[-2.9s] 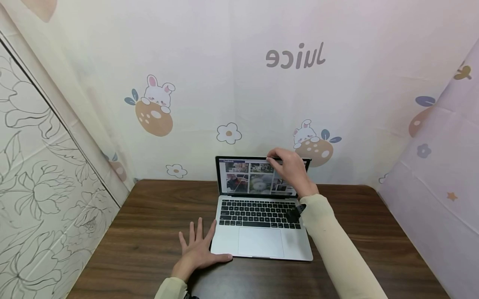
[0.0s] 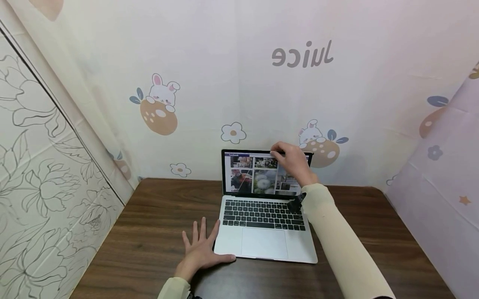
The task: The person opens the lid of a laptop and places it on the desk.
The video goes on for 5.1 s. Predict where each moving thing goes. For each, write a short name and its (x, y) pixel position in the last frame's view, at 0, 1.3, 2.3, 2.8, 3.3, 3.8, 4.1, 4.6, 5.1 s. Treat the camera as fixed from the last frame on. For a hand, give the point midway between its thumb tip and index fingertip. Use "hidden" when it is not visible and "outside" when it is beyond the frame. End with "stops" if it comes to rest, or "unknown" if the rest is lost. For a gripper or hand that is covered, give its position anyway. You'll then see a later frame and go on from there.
right hand: (279, 152) (279, 150) (279, 151) (280, 153) (280, 153) (284, 153) (289, 152) (298, 152) (303, 152)

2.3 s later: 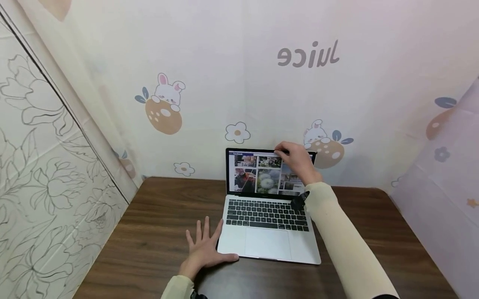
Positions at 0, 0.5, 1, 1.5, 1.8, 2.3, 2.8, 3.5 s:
right hand: (283, 152) (285, 153) (284, 153) (288, 153) (294, 153) (302, 153) (307, 153) (318, 152)

